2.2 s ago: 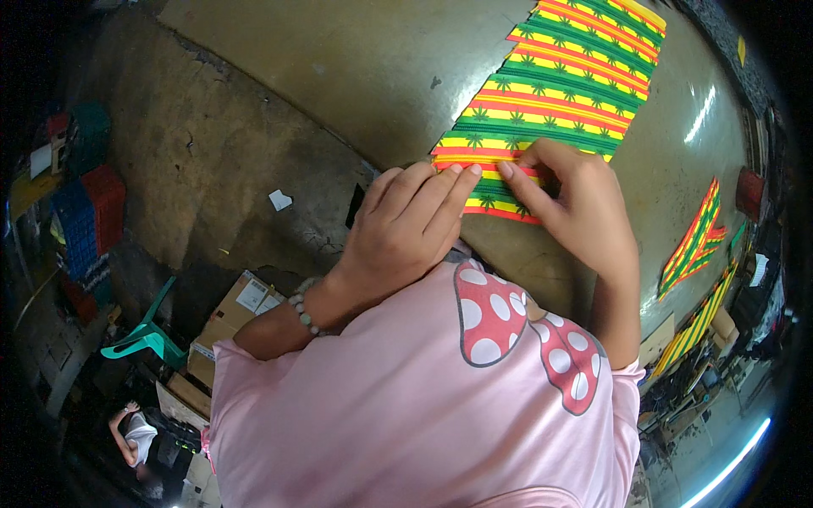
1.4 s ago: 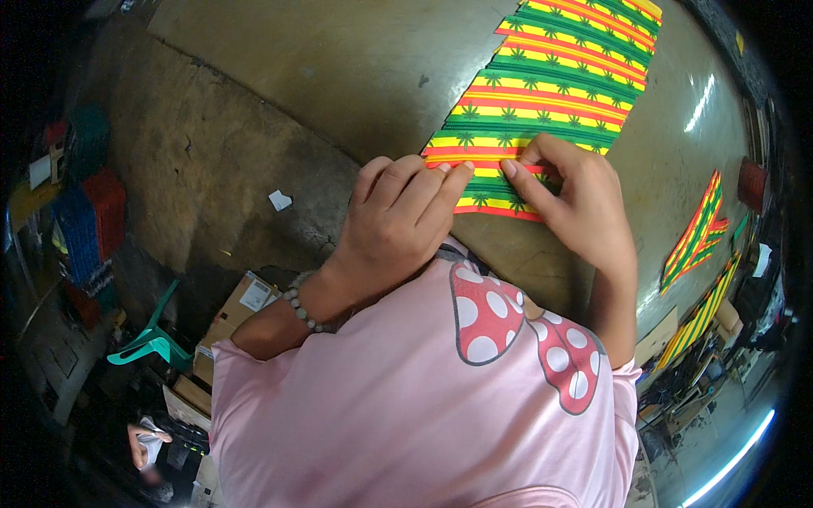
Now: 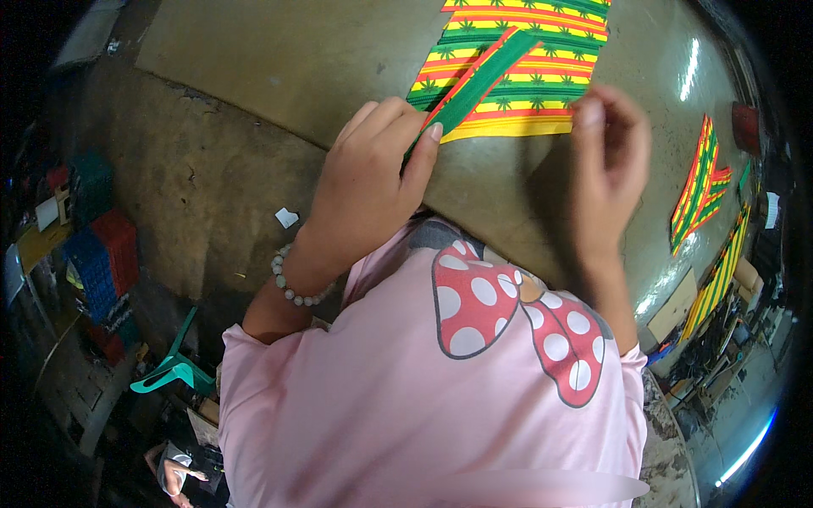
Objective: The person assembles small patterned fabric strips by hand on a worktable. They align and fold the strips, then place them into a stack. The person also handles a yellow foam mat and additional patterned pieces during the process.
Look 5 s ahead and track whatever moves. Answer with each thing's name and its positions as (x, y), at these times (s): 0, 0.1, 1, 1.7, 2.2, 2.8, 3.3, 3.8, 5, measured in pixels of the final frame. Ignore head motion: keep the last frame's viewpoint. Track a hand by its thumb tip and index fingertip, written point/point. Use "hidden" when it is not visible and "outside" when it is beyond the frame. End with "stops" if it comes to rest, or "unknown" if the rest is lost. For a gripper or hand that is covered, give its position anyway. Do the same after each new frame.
narrow green leaf-patterned strip: (460, 99) (460, 98) (480, 128) (486, 155) (485, 158) (483, 160) (483, 167) (489, 166) (490, 167)
left hand: (434, 136)/(423, 133) (433, 135)/(421, 131) (439, 158)/(439, 136) (428, 183)/(453, 147) (445, 197)/(452, 145) (433, 187)/(453, 149) (444, 193)/(451, 149) (442, 154)/(449, 137) (440, 172)/(461, 150)
right hand: (585, 99)/(587, 77) (489, 163)/(487, 129) (435, 230)/(465, 148) (433, 244)/(469, 162) (438, 235)/(471, 165) (475, 203)/(483, 167) (499, 192)/(484, 154) (494, 197)/(483, 158) (494, 199)/(482, 158)

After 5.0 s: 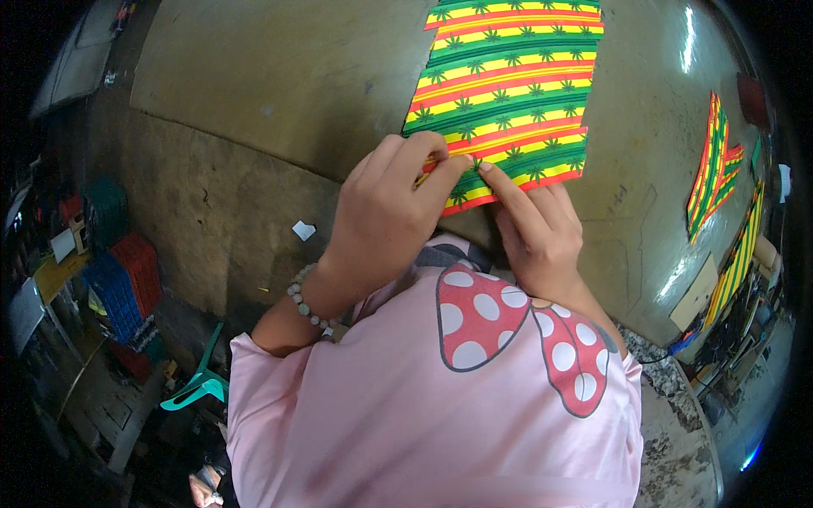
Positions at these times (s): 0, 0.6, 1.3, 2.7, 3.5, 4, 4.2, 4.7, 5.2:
narrow green leaf-patterned strip: (493, 174) (491, 170) (492, 162) (489, 171) (492, 179) (491, 171) (487, 186) (498, 200) (491, 206)
left hand: (442, 184)/(461, 161) (456, 203)/(466, 162) (459, 185)/(465, 156) (445, 194)/(458, 159) (449, 195)/(470, 160) (468, 177)/(474, 135) (465, 164)/(502, 118) (501, 186)/(549, 163) (499, 185)/(519, 174)
right hand: (502, 205)/(484, 166) (510, 193)/(500, 156) (545, 154)/(543, 133) (542, 171)/(527, 136) (544, 178)/(531, 141) (563, 158)/(574, 141) (553, 159)/(588, 117) (533, 228)/(536, 203) (505, 239)/(516, 206)

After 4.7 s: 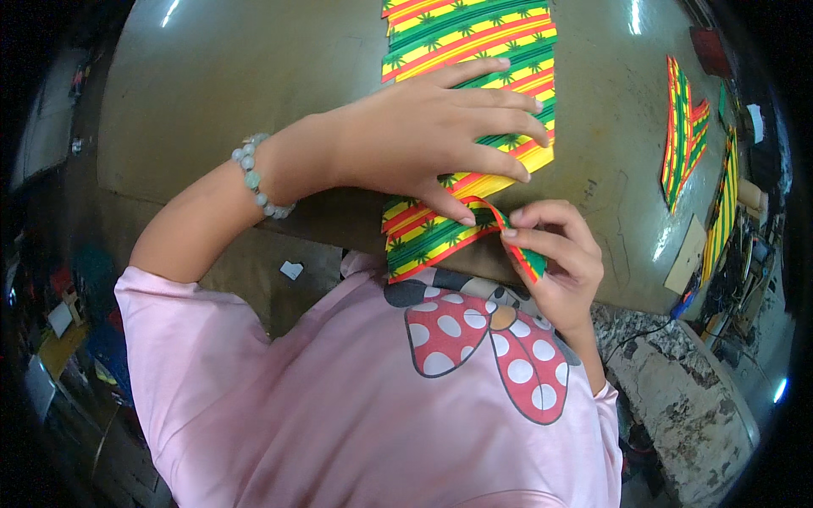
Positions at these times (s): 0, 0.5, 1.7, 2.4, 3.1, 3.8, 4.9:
narrow green leaf-patterned strip: (467, 225) (462, 232) (472, 232) (468, 234) (457, 242) (459, 225) (474, 215)
left hand: (468, 208)/(512, 177) (466, 208)/(484, 194) (465, 219)/(495, 181) (460, 224)/(507, 175) (448, 219)/(507, 179) (453, 254)/(453, 207) (456, 242)/(473, 198)
right hand: (507, 244)/(505, 222) (482, 259)/(486, 227) (489, 219)/(504, 212) (504, 205)/(545, 188) (474, 260)/(468, 218) (506, 211)/(520, 181) (506, 184)/(527, 183)

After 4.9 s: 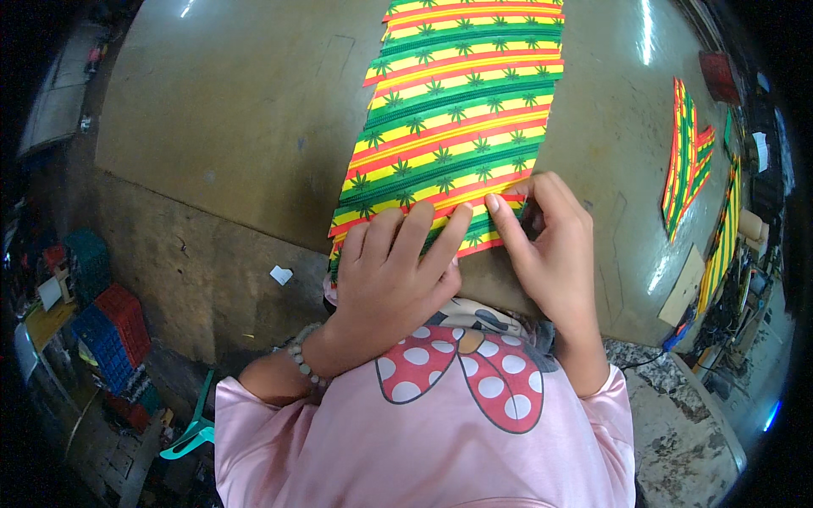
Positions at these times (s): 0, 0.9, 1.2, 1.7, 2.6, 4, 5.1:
large red, yellow and green leaf-patterned sheet: (460, 95) (460, 95) (460, 95) (495, 85) (501, 139) (496, 132) (493, 136)
narrow green leaf-patterned strip: (457, 234) (456, 248) (459, 245) (570, 263) (629, 308) stops
thin yellow strip: hidden hidden outside outside (404, 64) (410, 68) (412, 64)
left hand: (438, 262)/(458, 215) (475, 255)/(473, 203) (485, 260)/(479, 201) (485, 335)/(510, 285) outside outside outside
right hand: (493, 204)/(516, 203) (517, 195)/(536, 195) (511, 236)/(513, 190) (582, 182)/(586, 148) (505, 13)/outside outside outside

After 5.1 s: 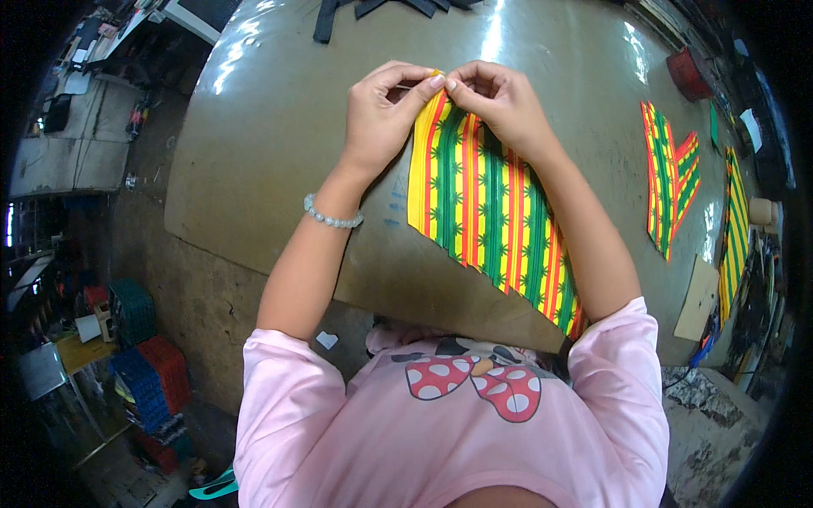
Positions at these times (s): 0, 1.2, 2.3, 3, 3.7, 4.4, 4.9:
large red, yellow and green leaf-patterned sheet: (489, 201) (512, 212) (512, 212) (507, 258) (517, 322) (484, 312) (477, 294)
narrow green leaf-patterned strip: (574, 311) (574, 311) (574, 311) (647, 303) (655, 363) (602, 308) (579, 266)
thin yellow strip: (419, 152) (417, 235) (545, 254) (621, 207) (621, 207) (576, 245) (551, 232)
left hand: (437, 80)/(434, 76) (425, 291)/(428, 284) (447, 212)/(444, 171) (499, 259)/(502, 212) (575, 331)/(580, 308) (534, 222)/(542, 212) (521, 225)/(530, 216)
right hand: (444, 84)/(441, 86) (420, 183)/(397, 143) (596, 272)/(580, 265) (632, 277)/(646, 260) (619, 339)/(627, 320) (564, 295)/(564, 279) (557, 261)/(557, 256)

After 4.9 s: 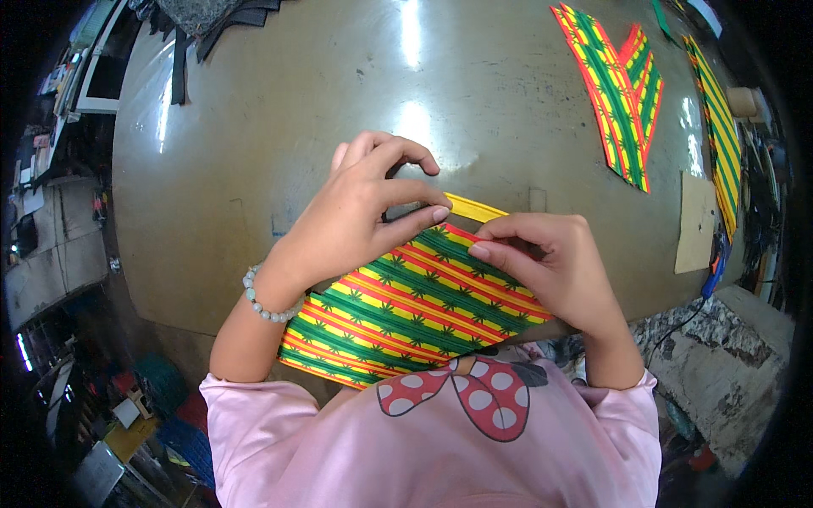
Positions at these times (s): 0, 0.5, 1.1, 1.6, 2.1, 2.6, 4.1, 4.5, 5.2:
large red, yellow and green leaf-patterned sheet: (400, 305) (410, 301) (418, 303) (414, 289) (424, 283) (431, 287) (433, 290) (449, 288) (452, 289)
narrow green leaf-patterned strip: (485, 264) (488, 253) (490, 252) (481, 228) (485, 224) (483, 234) (473, 227) (478, 227) (490, 226)
thin yellow strip: (470, 207) (460, 203) (461, 203) (450, 192) (447, 189) (449, 200) (469, 201) (480, 202) (490, 201)
left hand: (424, 214)/(432, 199) (423, 218)/(426, 205) (429, 211)/(416, 209) (419, 196)/(424, 187) (409, 203)/(418, 187) (418, 211)/(416, 195) (406, 223)/(438, 213) (438, 251)/(463, 214) (459, 252)/(490, 212)
right hand: (477, 247)/(482, 236) (473, 219)/(486, 218) (472, 218)/(492, 221) (456, 212)/(475, 211) (457, 211)/(469, 206) (454, 214)/(477, 218) (499, 209)/(522, 213) (495, 209)/(517, 211) (526, 212)/(543, 215)

